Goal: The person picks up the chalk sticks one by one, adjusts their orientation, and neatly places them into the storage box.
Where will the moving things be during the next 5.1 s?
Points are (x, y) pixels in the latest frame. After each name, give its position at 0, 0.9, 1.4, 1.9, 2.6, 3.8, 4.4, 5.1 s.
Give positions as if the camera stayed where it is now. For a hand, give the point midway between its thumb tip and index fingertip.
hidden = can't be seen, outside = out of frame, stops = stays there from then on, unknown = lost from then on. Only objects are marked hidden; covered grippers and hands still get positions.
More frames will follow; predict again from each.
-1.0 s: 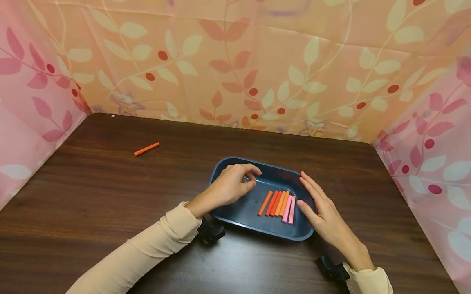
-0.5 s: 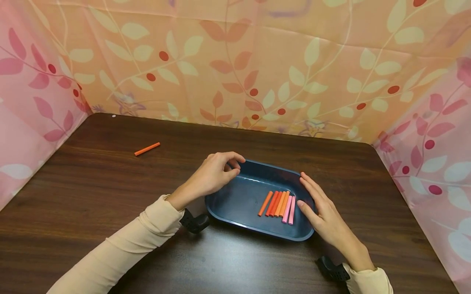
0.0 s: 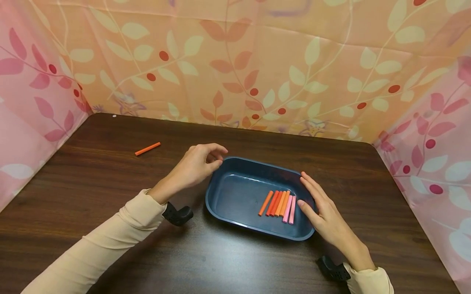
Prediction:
orange chalk stick: (148, 149) (148, 149) (148, 149) (148, 149) (148, 149) (152, 150) (159, 148) (168, 147)
left hand: (223, 158) (191, 150) (179, 146) (166, 142) (154, 145) (153, 148) (160, 147) (168, 146)

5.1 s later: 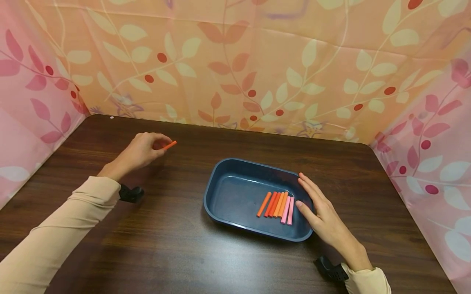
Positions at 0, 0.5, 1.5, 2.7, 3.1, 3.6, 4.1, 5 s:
orange chalk stick: (166, 148) (174, 148) (189, 150) (224, 169) (233, 178) (243, 184) (252, 195) (259, 205)
left hand: (166, 147) (174, 147) (190, 150) (228, 165) (237, 174) (248, 182) (257, 191) unknown

